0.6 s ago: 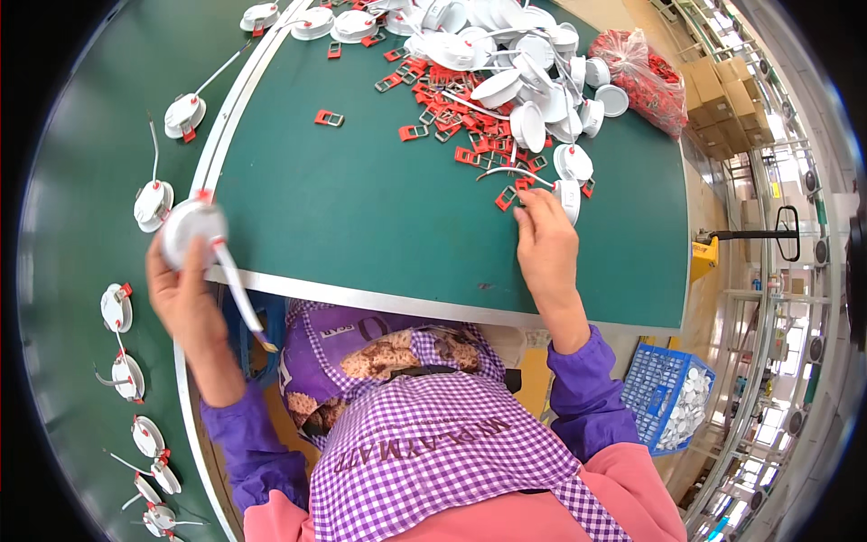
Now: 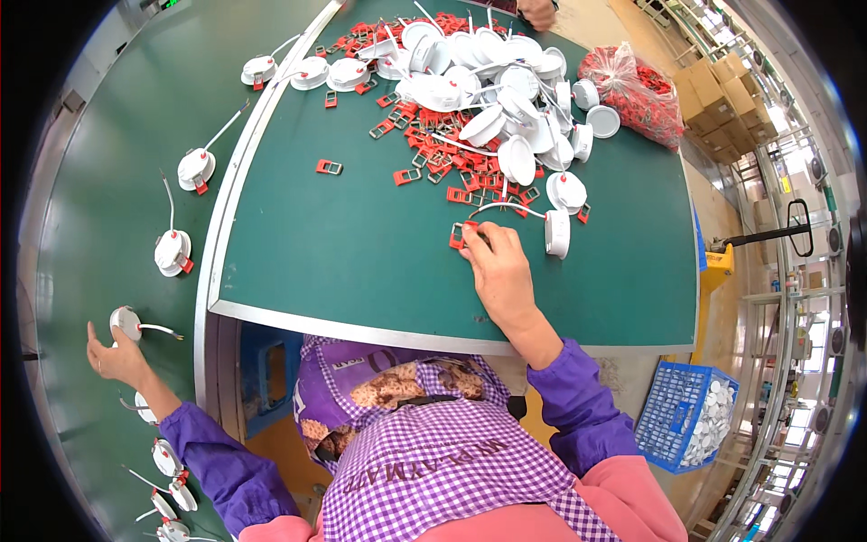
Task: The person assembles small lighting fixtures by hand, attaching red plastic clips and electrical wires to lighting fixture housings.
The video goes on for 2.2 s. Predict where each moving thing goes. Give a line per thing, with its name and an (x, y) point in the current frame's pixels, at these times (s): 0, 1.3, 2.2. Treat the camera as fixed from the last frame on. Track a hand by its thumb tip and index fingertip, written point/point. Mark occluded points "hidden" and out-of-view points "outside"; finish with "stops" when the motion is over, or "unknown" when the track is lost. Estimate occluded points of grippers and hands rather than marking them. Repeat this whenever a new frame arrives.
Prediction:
white light fixture with red clips and wire: (126, 324) (135, 286) (135, 286)
red plastic clip: (461, 236) (478, 232) (478, 232)
bunch of white fixture housings with wires: (433, 91) (463, 87) (471, 120)
left hand: (110, 322)/(93, 319) (455, 99)/(451, 76) (477, 142)/(467, 133)
right hand: (467, 253)/(468, 231) (493, 225)/(496, 218) (512, 210)/(512, 207)

